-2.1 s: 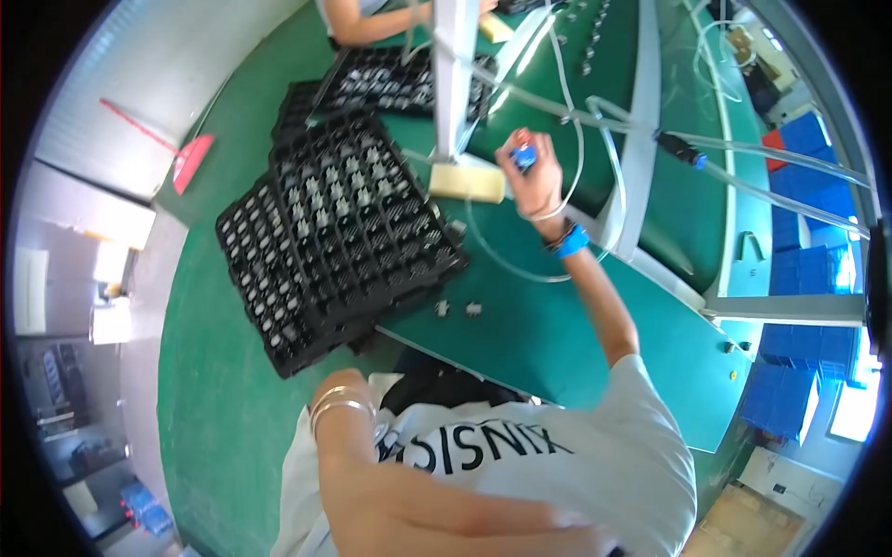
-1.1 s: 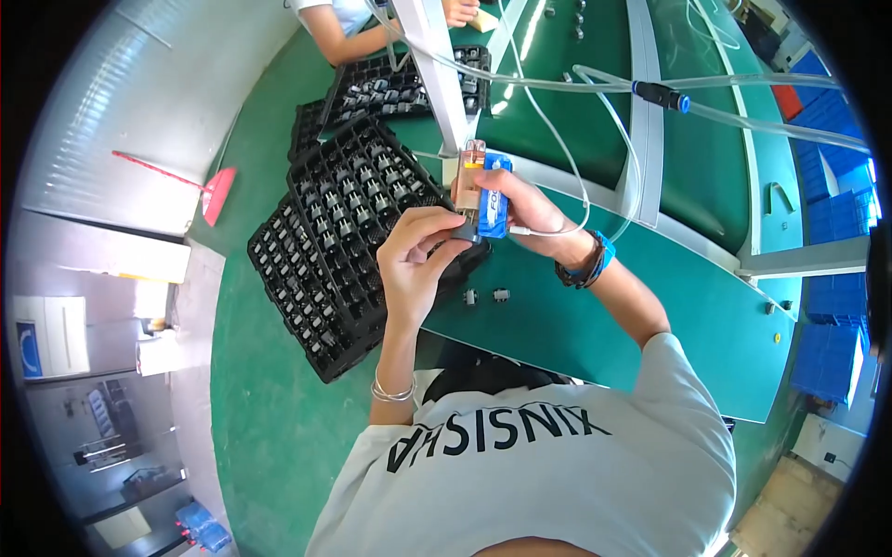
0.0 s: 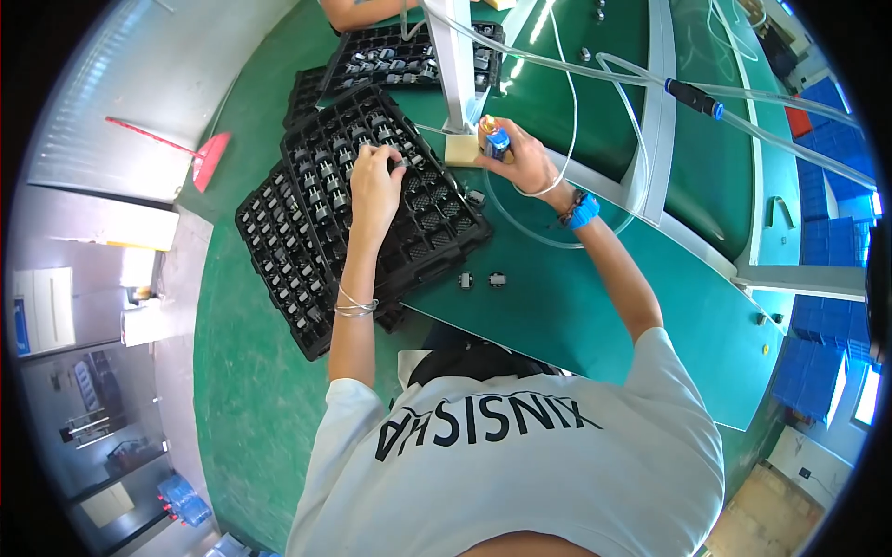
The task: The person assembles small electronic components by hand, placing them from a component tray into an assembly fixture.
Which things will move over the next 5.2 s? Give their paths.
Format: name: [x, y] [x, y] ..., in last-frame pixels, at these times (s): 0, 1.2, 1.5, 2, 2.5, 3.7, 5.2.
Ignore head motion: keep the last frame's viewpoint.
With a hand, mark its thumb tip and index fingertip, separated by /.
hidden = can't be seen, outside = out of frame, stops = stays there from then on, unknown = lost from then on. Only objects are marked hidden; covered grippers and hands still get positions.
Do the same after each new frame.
blue and amber handheld fixture with cable: [495, 139] [594, 73] [519, 166] [499, 211] [500, 135] [565, 97] [495, 142]
small gray two-pin plug: [394, 163] [439, 206] [462, 230] [468, 238] hidden hidden [582, 60]
small gray two-pin plug: hidden hidden hidden hidden [373, 182] [440, 230] hidden
left hand: [400, 168]/[395, 160] [592, 540]/[617, 549] [473, 249]/[462, 220] [470, 251]/[460, 224] [377, 186]/[372, 171] [440, 238]/[429, 214] [358, 195]/[356, 184]
right hand: [481, 161]/[493, 125] [581, 75]/[597, 64] [527, 134]/[503, 139] [494, 189]/[467, 197] [487, 142]/[496, 126] [550, 91]/[559, 83] [483, 155]/[493, 125]

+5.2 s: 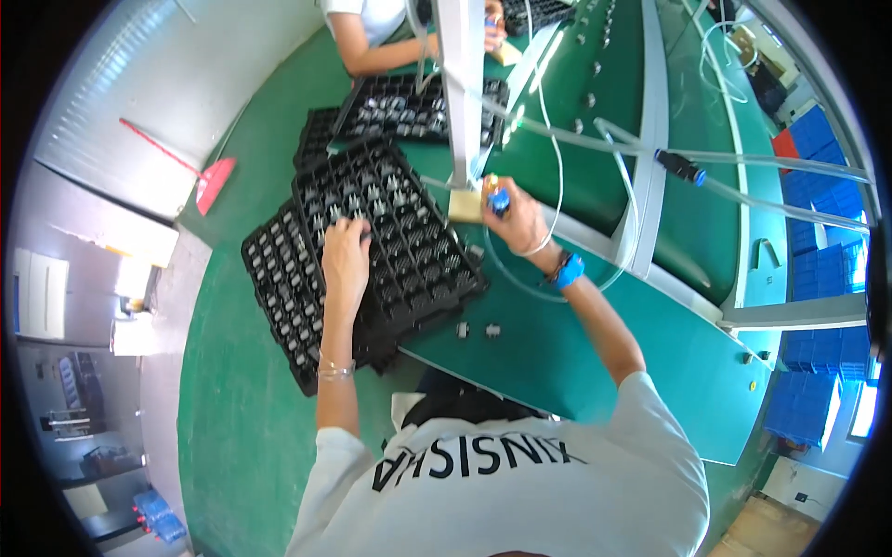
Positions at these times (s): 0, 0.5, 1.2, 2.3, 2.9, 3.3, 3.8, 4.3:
blue and amber handheld fixture with cable: [496, 196] [495, 192] [577, 142] [500, 191] [512, 179] [582, 139] [564, 160] [485, 254]
small gray two-pin plug: [364, 234] [387, 253] [445, 283] hidden hidden [581, 120] stops
small gray two-pin plug: hidden hidden hidden [347, 248] [357, 257] [390, 283] [437, 286] [459, 291]
left hand: [364, 240]/[362, 229] [372, 257]/[373, 239] [442, 290]/[434, 267] [351, 252]/[347, 237] [337, 258]/[339, 244] [377, 290]/[369, 270] [433, 288]/[423, 267] [462, 297]/[455, 275]
right hand: [484, 209]/[495, 180] [482, 221]/[496, 173] [562, 137]/[573, 131] [484, 202]/[498, 179] [500, 181]/[510, 164] [569, 137]/[584, 125] [545, 157]/[554, 151] [481, 246]/[461, 244]

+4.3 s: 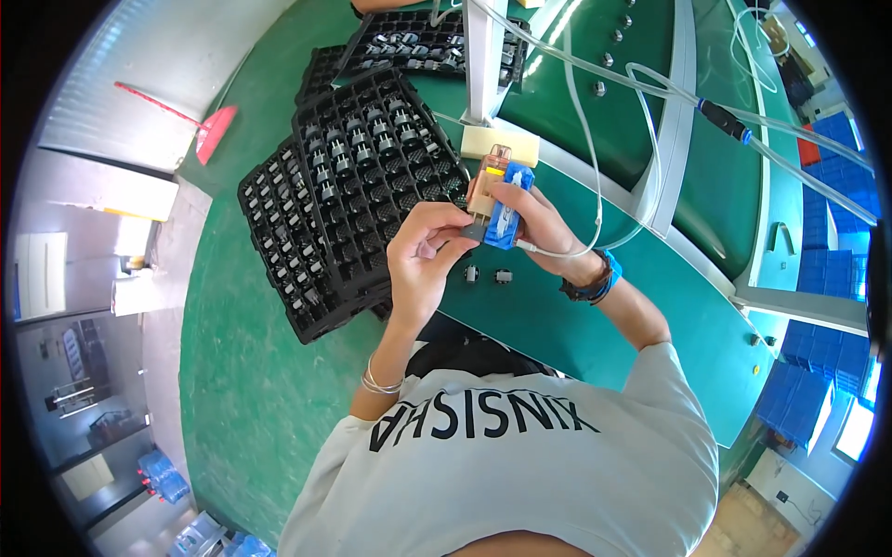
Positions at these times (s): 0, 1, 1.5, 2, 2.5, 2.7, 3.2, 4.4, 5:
blue and amber handheld fixture with cable: [500, 196] [510, 137] [603, 91] [516, 158] [496, 197] [492, 201] [512, 137] [605, 87] [507, 203]
small gray two-pin plug: [474, 230] hidden hidden [597, 89] [597, 89] [597, 89] [597, 89] hidden hidden
small gray two-pin plug: hidden [315, 191] [373, 223] [451, 225] [463, 235] [467, 230] hidden [609, 68] [598, 90]
small gray two-pin plug: hidden hidden hidden hidden hidden hidden [383, 148] [445, 232] [480, 238]
left hand: [472, 241]/[466, 216] [310, 193]/[311, 183] [367, 228]/[362, 205] [452, 239]/[441, 212] [461, 246]/[454, 218] [469, 244]/[462, 216] [386, 153]/[385, 137] [442, 240]/[434, 214] [478, 252]/[471, 224]
right hand: [496, 187]/[474, 184] [495, 162]/[513, 117] [590, 88]/[606, 77] [520, 141]/[506, 139] [495, 181]/[471, 189] [491, 185]/[468, 195] [501, 148]/[514, 122] [592, 84]/[607, 78] [502, 190]/[479, 193]

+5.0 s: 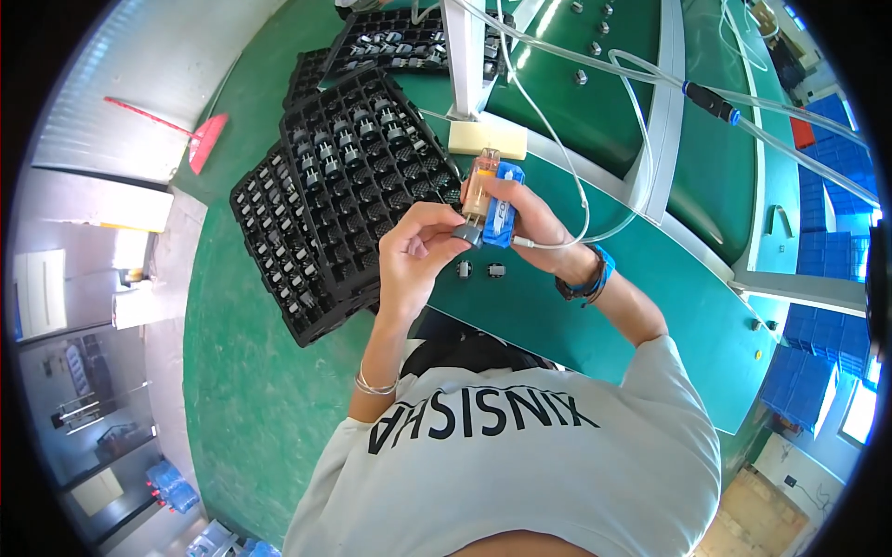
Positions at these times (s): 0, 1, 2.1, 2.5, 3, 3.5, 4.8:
blue and amber handheld fixture with cable: [493, 196] [495, 128] [536, 125] [497, 195] [504, 127] [499, 128] [492, 201]
small gray two-pin plug: [468, 233] hidden [575, 79] [575, 79] [575, 79] hidden hidden
small gray two-pin plug: hidden [350, 147] [459, 221] [469, 230] hidden hidden [591, 43]
small gray two-pin plug: hidden hidden hidden hidden [328, 167] [334, 159] [469, 239]
left hand: [467, 247]/[458, 219] [346, 150]/[344, 141] [455, 234]/[446, 209] [471, 241]/[461, 213] [330, 173]/[329, 159] [330, 163]/[330, 153] [466, 251]/[455, 225]
right hand: [487, 183]/[465, 187] [479, 152]/[500, 109] [534, 111]/[524, 108] [492, 183]/[467, 186] [491, 138]/[502, 111] [483, 147]/[500, 107] [487, 188]/[462, 189]

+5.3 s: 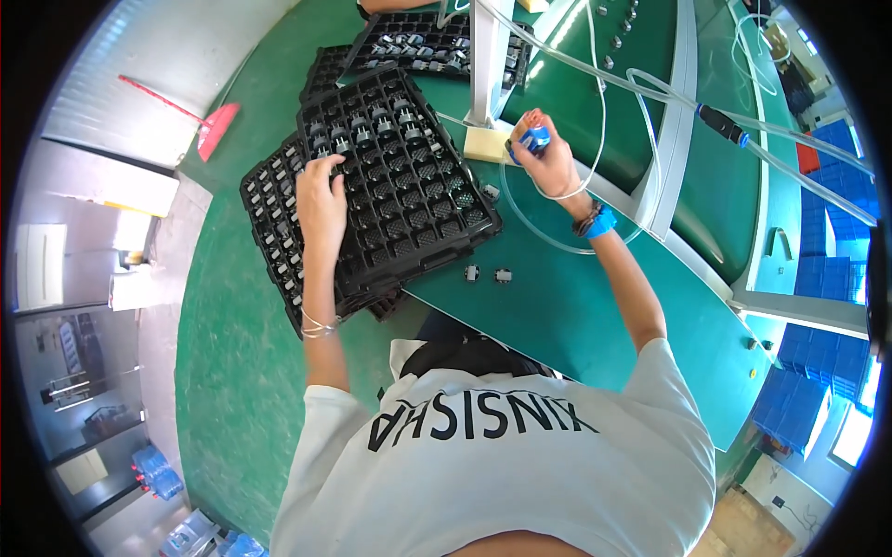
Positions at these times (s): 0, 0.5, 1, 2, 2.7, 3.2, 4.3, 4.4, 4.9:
blue and amber handheld fixture with cable: [532, 139] [517, 138] [586, 97] [502, 197] [513, 138] [523, 129] [512, 188] [514, 193] [505, 195]
small gray two-pin plug: hidden [320, 168] [369, 188] [482, 223] hidden hidden [605, 87] stops
small gray two-pin plug: hidden hidden hidden hidden [406, 130] [424, 155] [482, 219] [484, 225] [474, 219]
left hand: [343, 178]/[341, 161] [319, 176]/[317, 161] [354, 194]/[356, 178] [472, 236]/[466, 208] [409, 137]/[407, 129] [405, 152]/[417, 144] [476, 229]/[473, 207] [477, 233]/[475, 212] [474, 229]/[467, 207]
right hand: [517, 143]/[526, 129] [497, 156]/[516, 119] [569, 94]/[584, 88] [499, 185]/[477, 182] [497, 155]/[516, 120] [503, 135]/[522, 113] [511, 174]/[484, 175] [512, 179]/[488, 177] [503, 187]/[481, 182]

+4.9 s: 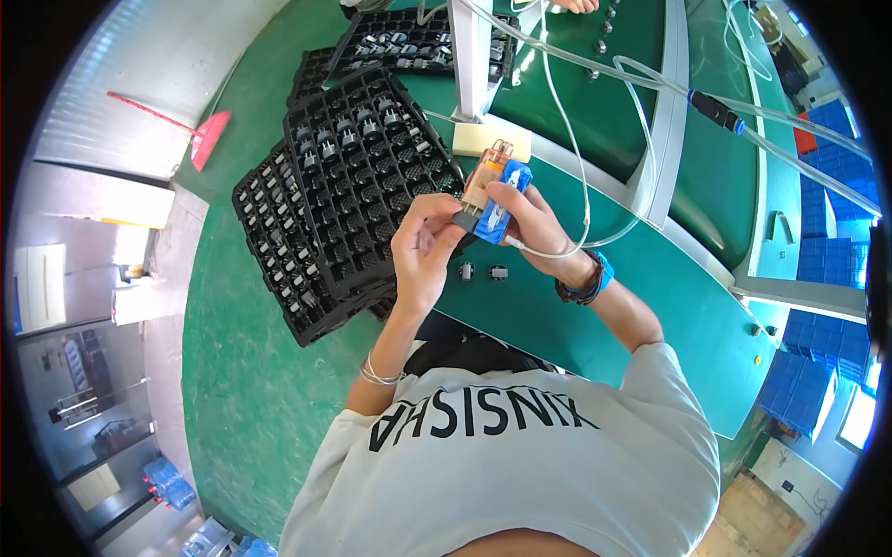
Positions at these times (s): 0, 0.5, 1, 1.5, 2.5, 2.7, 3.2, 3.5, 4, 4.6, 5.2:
blue and amber handheld fixture with cable: [495, 192] [497, 175] [501, 173] [500, 180] [505, 129] [504, 130] [585, 81] [596, 77] [495, 176] [499, 185] [508, 161]
small gray two-pin plug: [464, 219] [470, 201] [471, 206] [475, 204] hidden hidden hidden hidden [597, 80] hidden hidden
small gray two-pin plug: hidden hidden hidden hidden [382, 118] [388, 115] [401, 156] [435, 206] [467, 213] [475, 220] [480, 183]
left hand: [465, 229]/[456, 207] [473, 215]/[465, 187] [468, 216]/[465, 190] [475, 218]/[470, 191] [384, 122]/[381, 107] [392, 121]/[391, 112] [392, 157]/[397, 143] [435, 218]/[426, 189] [467, 229]/[458, 200] [474, 232]/[467, 206] [463, 212]/[446, 182]
right hand: [492, 184]/[471, 180] [496, 164]/[477, 169] [500, 159]/[478, 170] [501, 164]/[479, 174] [495, 144]/[507, 114] [489, 153]/[507, 111] [570, 80]/[581, 72] [584, 73]/[595, 66] [493, 154]/[466, 159] [500, 161]/[470, 174] [508, 146]/[491, 142]

